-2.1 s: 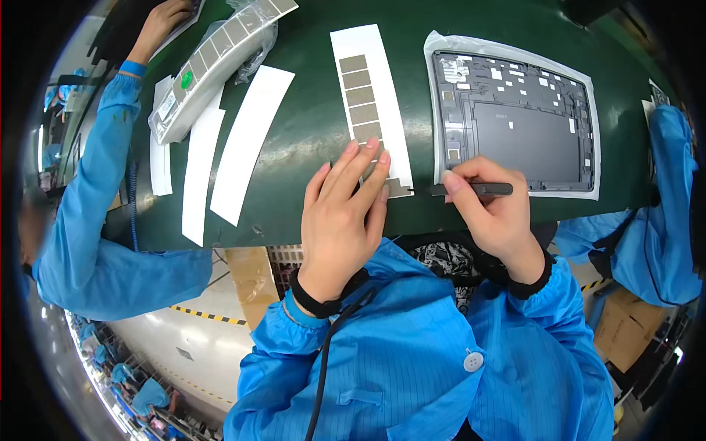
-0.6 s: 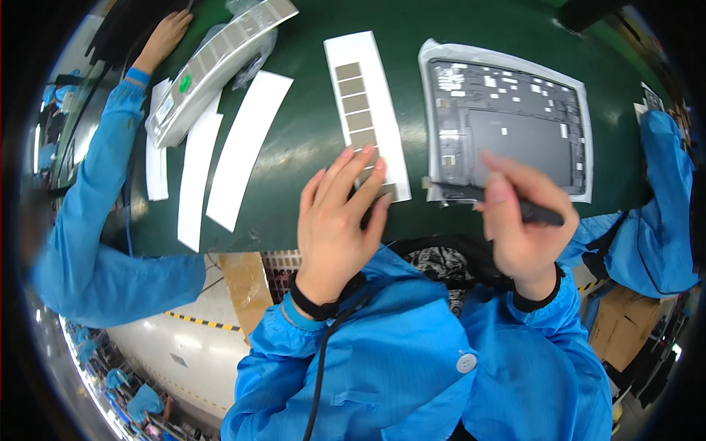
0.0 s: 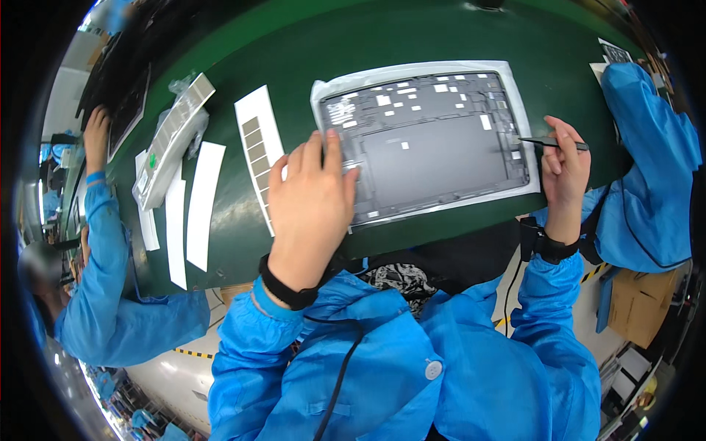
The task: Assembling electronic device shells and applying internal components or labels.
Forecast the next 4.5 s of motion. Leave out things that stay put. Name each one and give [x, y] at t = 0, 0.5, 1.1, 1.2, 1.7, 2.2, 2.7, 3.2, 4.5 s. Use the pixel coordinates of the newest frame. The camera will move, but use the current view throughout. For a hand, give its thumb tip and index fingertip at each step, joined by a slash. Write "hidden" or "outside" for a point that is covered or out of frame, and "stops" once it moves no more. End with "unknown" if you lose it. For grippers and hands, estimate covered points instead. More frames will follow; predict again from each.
black tweezers: [554, 142] [551, 149] [545, 146] [545, 146] [546, 144] [545, 142] [577, 169] hidden [592, 133]
gray tablet shell on white liner: [425, 143] [414, 139] [417, 141] [417, 141] [417, 141] [417, 141] [417, 141] [417, 141] outside
small gray adhesive pad: [515, 139] [515, 153] [513, 154] [512, 154] [514, 154] [512, 154] [509, 154] hidden hidden
left hand: [349, 169]/[332, 135] [319, 164]/[316, 129] [486, 177]/[474, 130] [486, 178]/[472, 129] [488, 179]/[475, 130] [510, 188]/[503, 153] [487, 191]/[497, 136] [328, 158]/[306, 172] outside
right hand: [560, 127]/[547, 115] [555, 130]/[543, 123] [541, 130]/[530, 126] [539, 131]/[529, 126] [540, 131]/[531, 127] [538, 131]/[529, 128] [607, 131]/[582, 154] [508, 143]/[526, 148] [562, 101]/[564, 109]

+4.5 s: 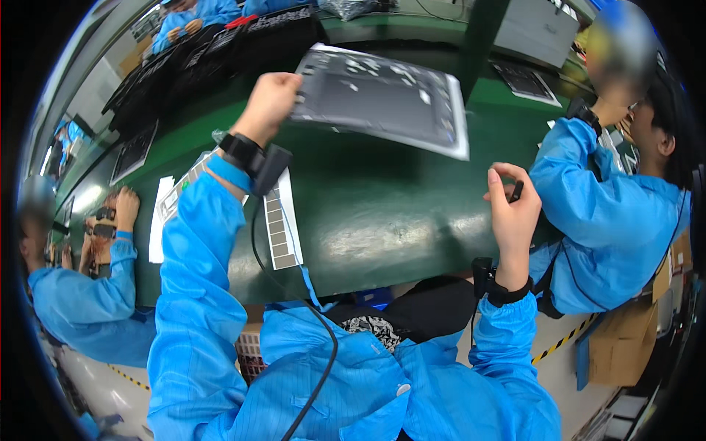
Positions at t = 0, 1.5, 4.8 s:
black tweezers: [515, 193] [414, 296] [468, 244]
gray tablet shell on white liner: [377, 99] [251, 89] [251, 89]
left hand: [300, 78]/[305, 84] [371, 275]/[374, 275] unknown
right hand: [491, 175]/[493, 181] [376, 292]/[369, 283] [466, 231]/[464, 228]

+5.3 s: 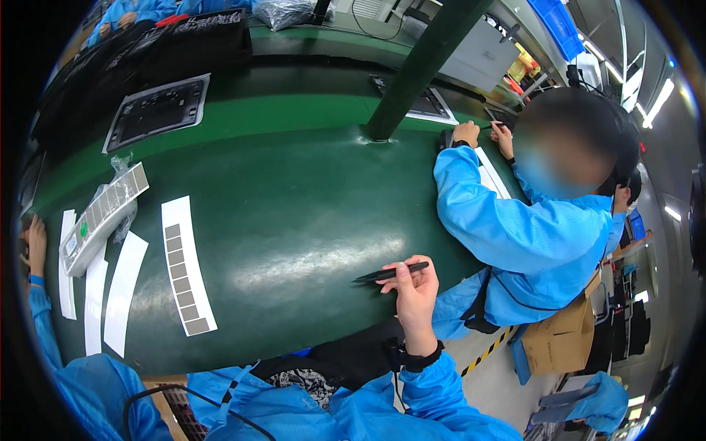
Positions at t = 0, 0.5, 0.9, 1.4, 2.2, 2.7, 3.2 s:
black tweezers: [390, 272] [391, 280] [389, 265] [381, 266] [394, 268] [400, 270] [411, 262]
gray tablet shell on white liner: [419, 100] [419, 100] [419, 100] [419, 100] [419, 100] [374, 77] [328, 132]
right hand: [404, 264]/[405, 261] [398, 269]/[385, 268] [395, 258]/[385, 258] [379, 266]/[385, 241] [386, 269]/[395, 255] [393, 268]/[397, 260] [412, 257]/[409, 251]

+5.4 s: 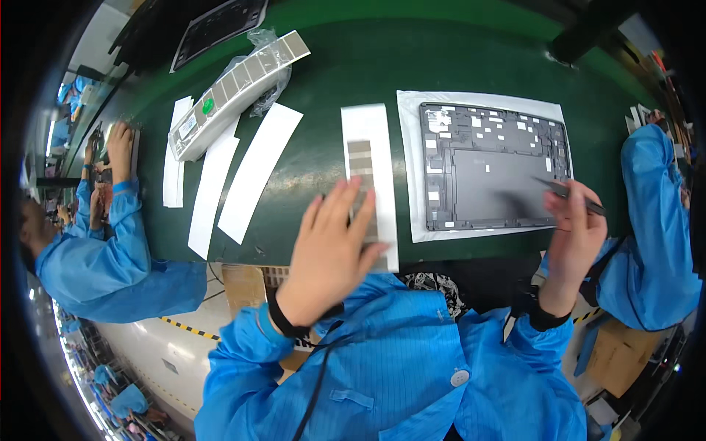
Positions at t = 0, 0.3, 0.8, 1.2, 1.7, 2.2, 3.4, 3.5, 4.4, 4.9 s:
black tweezers: [569, 195] [453, 173] [435, 170] [435, 170] [433, 174] [458, 169] [478, 144] [478, 144] [513, 170] [425, 177]
white backing strip with gray pads: [371, 185] [388, 214] [383, 215] [384, 214] [385, 215] [383, 214] [370, 173] [370, 173] [370, 173] [379, 214]
small gray adhesive pad: hidden hidden [381, 175] [381, 175] [381, 176] [397, 167] [428, 144] stops
left hand: [374, 243]/[370, 191] [379, 233]/[390, 193] [376, 241]/[398, 212] [379, 241]/[400, 213] [381, 241]/[400, 214] [376, 237]/[396, 209] [404, 161]/[404, 146] [403, 161]/[404, 146] [386, 207]/[394, 145] [379, 260]/[383, 212]
right hand: [580, 192]/[572, 182] [448, 168]/[444, 162] [424, 166]/[425, 162] [426, 165]/[426, 163] [421, 170]/[423, 166] [456, 159]/[457, 145] [474, 136]/[473, 135] [473, 136]/[472, 136] [511, 160]/[507, 157] [417, 171]/[418, 171]

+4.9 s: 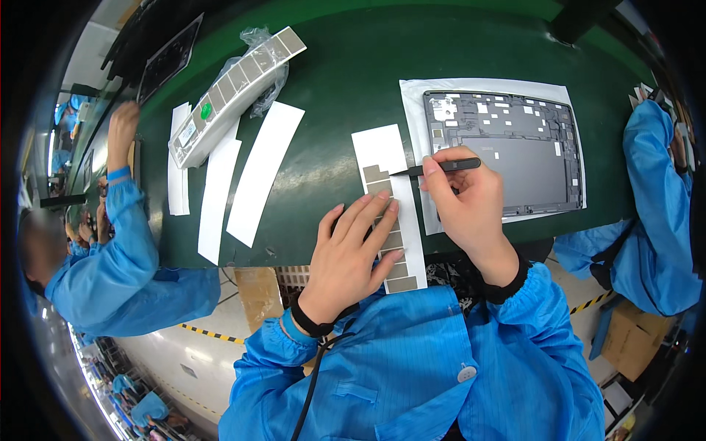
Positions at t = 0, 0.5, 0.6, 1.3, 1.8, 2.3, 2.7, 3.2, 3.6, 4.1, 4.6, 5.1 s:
black tweezers: [436, 168] [437, 168] [435, 168] [497, 166] [488, 186] [490, 187] [489, 186] [489, 188] [526, 180] [431, 161] stops
white backing strip with gray pads: [390, 207] [392, 207] [391, 208] [365, 160] [363, 157] [363, 157] [363, 157] [363, 157] [363, 157] [386, 194] stops
small gray adhesive pad: [385, 175] [385, 175] [385, 174] [446, 173] [440, 184] stops
left hand: [393, 254]/[395, 205] [396, 255]/[397, 206] [396, 254]/[397, 206] [378, 203]/[382, 159] [426, 225]/[424, 188] [427, 228]/[425, 189] [432, 231]/[428, 190] [449, 226]/[441, 182] [414, 224]/[408, 170] [400, 253]/[396, 197] [405, 250]/[404, 205] [403, 249]/[405, 205]
right hand: [427, 162]/[429, 162] [428, 161]/[428, 162] [426, 164]/[426, 162] [495, 157]/[490, 154] [481, 181]/[478, 179] [483, 181]/[481, 179] [483, 180]/[482, 178] [482, 182]/[479, 180] [532, 172]/[522, 168] [424, 160]/[425, 160] [419, 156]/[421, 156] [418, 160]/[417, 153]

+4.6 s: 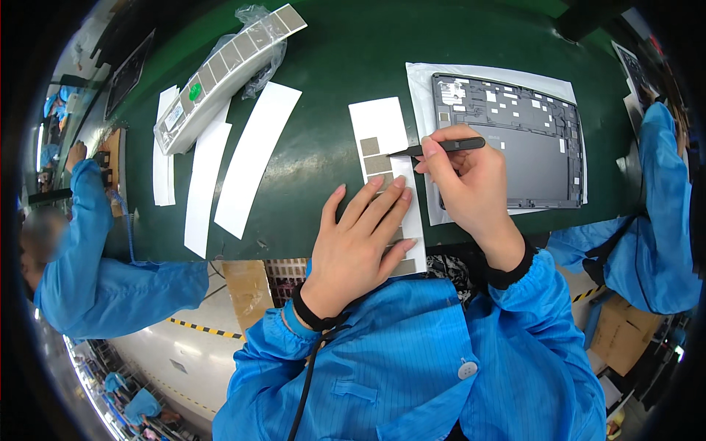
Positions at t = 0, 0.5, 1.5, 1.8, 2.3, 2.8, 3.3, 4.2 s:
black tweezers: [436, 148] [434, 150] [597, 183] stops
white backing strip with gray pads: [389, 183] [388, 184] [338, 148] stops
small gray adhesive pad: [385, 159] [384, 160] [570, 180] [569, 182] [570, 182] [571, 183] [571, 184] hidden
left hand: [407, 243]/[407, 195] [405, 242]/[408, 195] [540, 224]/[549, 209] [537, 208]/[543, 189] [538, 208]/[541, 179] unknown
right hand: [427, 145]/[428, 144] [425, 148]/[424, 141] [602, 179]/[617, 165] [596, 179]/[609, 162] [593, 179]/[600, 178] stops

